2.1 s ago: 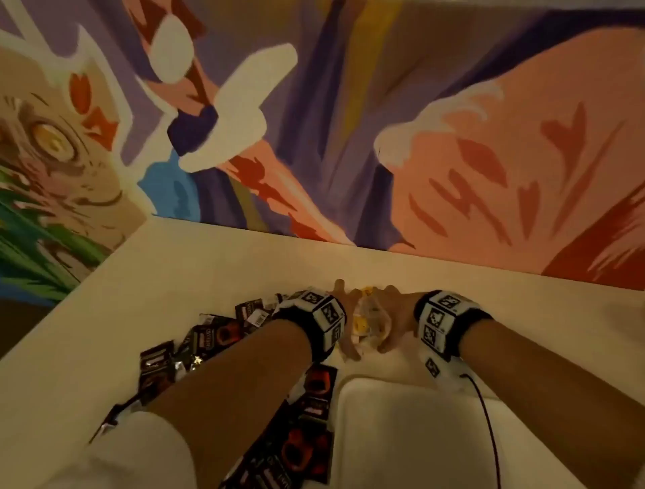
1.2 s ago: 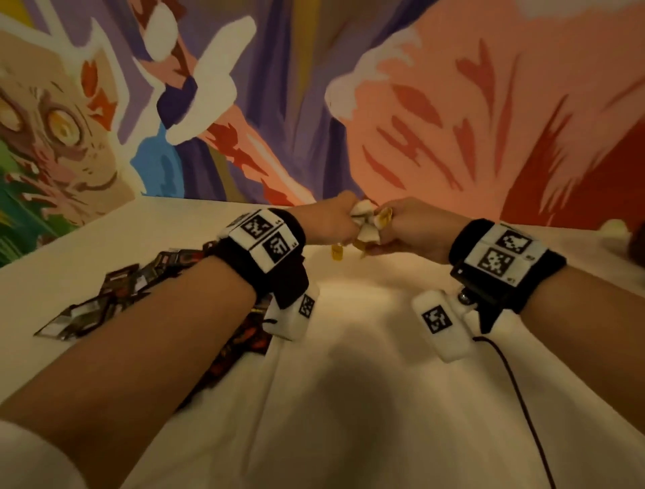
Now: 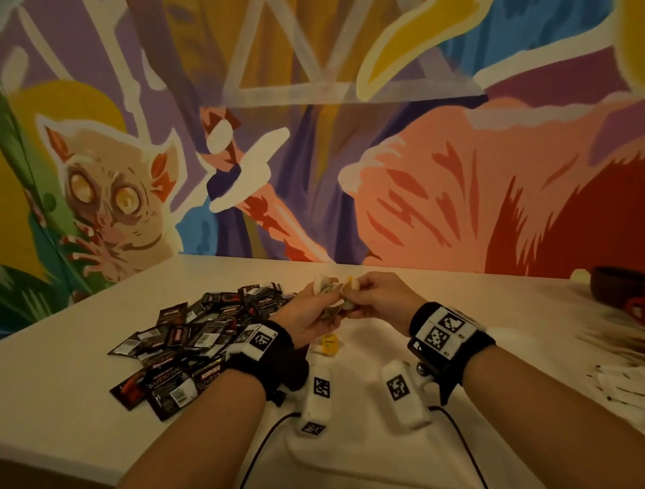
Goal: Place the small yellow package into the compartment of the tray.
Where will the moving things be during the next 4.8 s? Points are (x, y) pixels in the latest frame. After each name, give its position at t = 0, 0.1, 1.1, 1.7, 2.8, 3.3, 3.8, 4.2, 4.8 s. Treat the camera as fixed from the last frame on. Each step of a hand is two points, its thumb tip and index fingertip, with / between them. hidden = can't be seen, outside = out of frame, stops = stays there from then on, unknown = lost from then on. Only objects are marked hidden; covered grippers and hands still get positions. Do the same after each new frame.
bunch of tea bags with yellow tags: (332, 294) (321, 299) (290, 300) (295, 305) (298, 309) stops
tea bag with yellow tag: hidden (352, 294) (323, 328) (326, 330) (327, 331) (320, 335) stops
tea bag with yellow tag: hidden hidden (325, 349) (342, 363) (342, 363) (349, 353) (356, 342) (347, 337) (344, 335)
left hand: (345, 288)/(346, 282) (330, 289)/(330, 281) (295, 285)/(296, 283) (299, 290)/(302, 290) (301, 292)/(308, 294) (302, 292)/(307, 292) (303, 292)/(310, 292) (302, 293)/(310, 293) (302, 290)/(317, 289)
right hand: (343, 294)/(347, 291) (348, 298)/(349, 292) (334, 340)/(332, 338) (349, 347)/(346, 349) (345, 330)/(329, 327) (345, 335)/(325, 342) (361, 341)/(367, 336) (357, 335)/(359, 332) (306, 304)/(309, 298)

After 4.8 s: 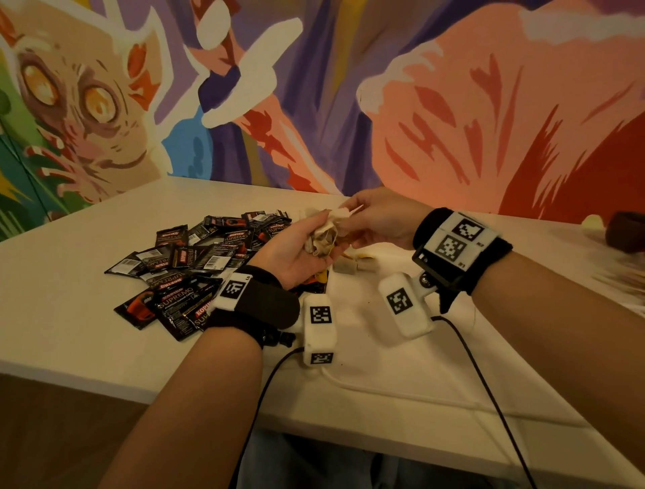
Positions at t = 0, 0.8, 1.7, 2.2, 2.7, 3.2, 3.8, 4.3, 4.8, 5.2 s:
bunch of tea bags with yellow tags: (324, 235) (303, 236) (312, 224) (325, 229) (306, 217) (292, 211) (301, 216) (293, 221) (310, 227) (315, 230)
tea bag with yellow tag: (342, 214) (392, 170) (355, 168) (356, 171) (401, 210) (386, 202) (333, 222) (367, 239) (340, 278) (348, 283)
left hand: (328, 211)/(341, 213) (308, 209)/(312, 216) (337, 215)/(333, 220) (349, 221)/(359, 226) (325, 205)/(325, 205) (309, 197)/(311, 192) (320, 201)/(327, 197) (310, 205)/(320, 202) (319, 198)/(331, 211) (319, 199)/(330, 218)
right hand: (334, 226)/(337, 220) (406, 173)/(396, 160) (361, 167)/(357, 154) (361, 168)/(347, 153) (391, 203)/(383, 174) (375, 210)/(374, 203) (331, 214)/(329, 212) (370, 236)/(365, 228) (349, 282)/(347, 272) (370, 241)/(363, 235)

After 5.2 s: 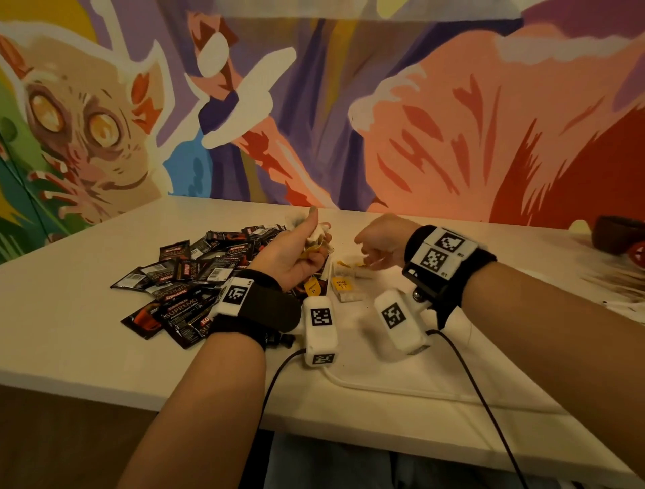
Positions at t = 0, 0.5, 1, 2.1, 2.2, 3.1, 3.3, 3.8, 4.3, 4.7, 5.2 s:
bunch of tea bags with yellow tags: (313, 240) (327, 239) (323, 240) (319, 232) (318, 232) (314, 236) stops
tea bag with yellow tag: hidden hidden (363, 207) (349, 223) (349, 225) (338, 232) (333, 230) (343, 218) (376, 297) (368, 294) (368, 294)
left hand: (317, 210)/(328, 228) (324, 211)/(350, 220) (336, 221)/(341, 223) (351, 227)/(350, 218) (343, 219)/(341, 221) (336, 225)/(333, 227) (328, 219)/(324, 224) (331, 220)/(332, 220) (328, 220)/(327, 219) (329, 215)/(327, 220) (324, 207)/(329, 218)
right hand: (367, 249)/(359, 244) (337, 241)/(338, 224) (367, 203)/(364, 210) (349, 212)/(337, 218) (349, 216)/(341, 214) (402, 158)/(403, 147) (395, 170)/(394, 168) (343, 219)/(347, 216) (376, 292)/(378, 292) (364, 270)/(363, 260) (337, 293)/(342, 285)

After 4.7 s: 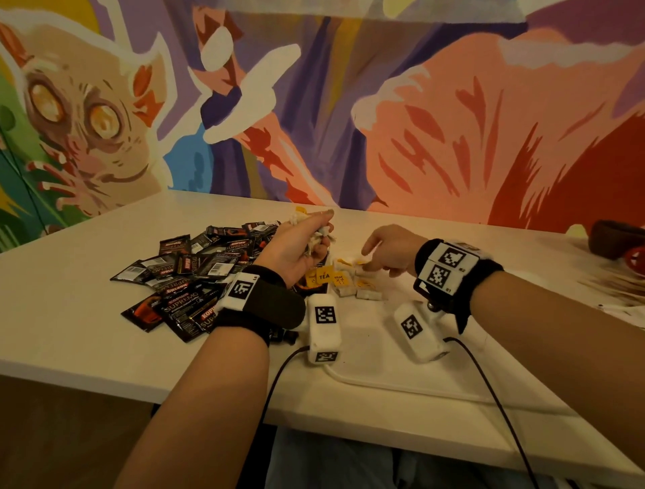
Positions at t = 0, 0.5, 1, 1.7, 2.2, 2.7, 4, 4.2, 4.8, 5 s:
bunch of tea bags with yellow tags: (314, 234) (315, 234) (316, 233) (333, 237) (343, 253) (324, 245) (321, 239) (314, 233) (309, 235) (312, 237)
tea bag with yellow tag: hidden hidden hidden hidden hidden (371, 230) (351, 221) (343, 212) (336, 211) (324, 210)
left hand: (332, 213)/(329, 218) (327, 205)/(331, 216) (309, 189)/(332, 215) (333, 207)/(356, 212) (350, 230)/(364, 226) (333, 224)/(345, 221) (342, 211)/(343, 223) (330, 210)/(329, 214) (323, 208)/(323, 213) (318, 211)/(332, 212)
right hand: (364, 269)/(363, 258) (338, 291)/(342, 283) (370, 301)/(360, 292) (349, 232)/(351, 218) (360, 247)/(364, 242) (377, 229)/(378, 227) (350, 209)/(345, 214) (348, 213)/(341, 219) (411, 204)/(403, 177) (400, 200)/(393, 178)

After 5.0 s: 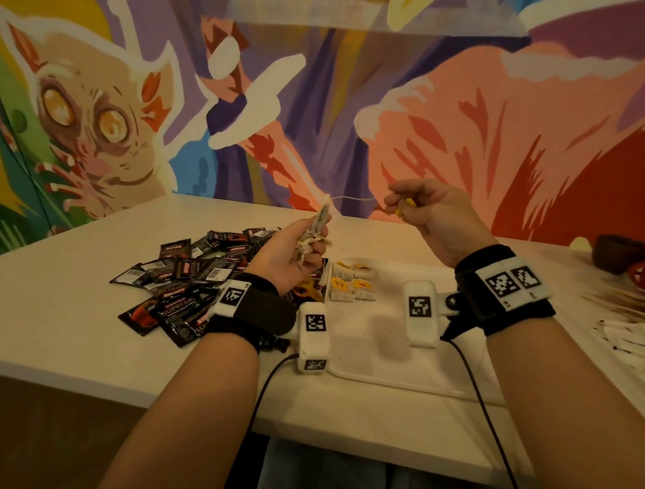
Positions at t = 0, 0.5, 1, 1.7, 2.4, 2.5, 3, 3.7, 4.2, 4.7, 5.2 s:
bunch of tea bags with yellow tags: (309, 245) (315, 249) (291, 231) (303, 238) (306, 241) (309, 240) (318, 242) (309, 241) (293, 228) (321, 265) (321, 263)
tea bag with yellow tag: (321, 219) (332, 217) (355, 256) (348, 305) stops
tea bag with yellow tag: hidden hidden hidden hidden hidden hidden (340, 233) (366, 256) (366, 281) (357, 260) (354, 258)
white plastic tray: (455, 336) (455, 336) (455, 336) (455, 336) (449, 327) (453, 323) (455, 315) stops
left hand: (316, 219)/(330, 221) (325, 231)/(330, 236) (292, 200)/(294, 207) (309, 208)/(313, 215) (312, 210)/(319, 216) (312, 209)/(321, 217) (314, 208)/(342, 218) (315, 215)/(323, 218) (294, 201)/(300, 198) (350, 241)/(358, 251) (347, 239)/(350, 241)
right hand: (398, 210)/(391, 188) (334, 227)/(333, 203) (357, 256)/(366, 248) (348, 298)/(353, 294) (388, 369)/(371, 360) (398, 367)/(381, 358) (342, 233)/(344, 222) (378, 245)/(374, 238) (368, 269)/(363, 234) (364, 249)/(361, 229) (363, 262)/(367, 254)

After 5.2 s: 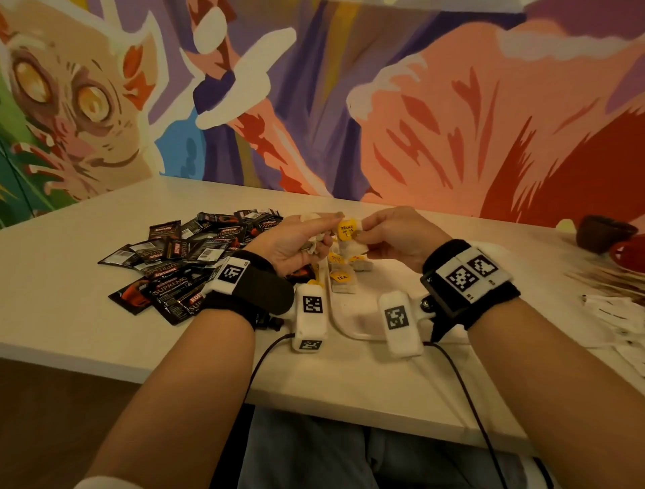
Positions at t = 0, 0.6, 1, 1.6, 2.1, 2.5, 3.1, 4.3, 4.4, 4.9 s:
bunch of tea bags with yellow tags: (314, 242) (314, 230) (323, 228) (318, 233) (307, 231) (315, 232) (323, 218) (323, 241) (321, 241) (311, 227)
tea bag with yellow tag: (348, 235) (364, 285) stops
tea bag with yellow tag: hidden hidden hidden (375, 221) (348, 289) (346, 303) stops
tea bag with yellow tag: hidden hidden hidden hidden hidden hidden (335, 230) (375, 200) (378, 198) (407, 196)
left hand: (340, 217)/(343, 219) (317, 197)/(331, 209) (331, 208)/(343, 200) (326, 227)/(334, 213) (315, 221)/(323, 208) (321, 223)/(331, 212) (322, 201)/(349, 207) (344, 223)/(350, 228) (342, 222)/(346, 228) (333, 217)/(350, 207)
right hand: (356, 240)/(360, 232) (369, 284)/(368, 285) (331, 215)/(337, 229) (374, 223)/(373, 220) (361, 294)/(358, 283) (360, 299)/(357, 293) (328, 240)/(333, 227) (382, 195)/(379, 189) (388, 193)/(376, 180) (404, 194)/(403, 188)

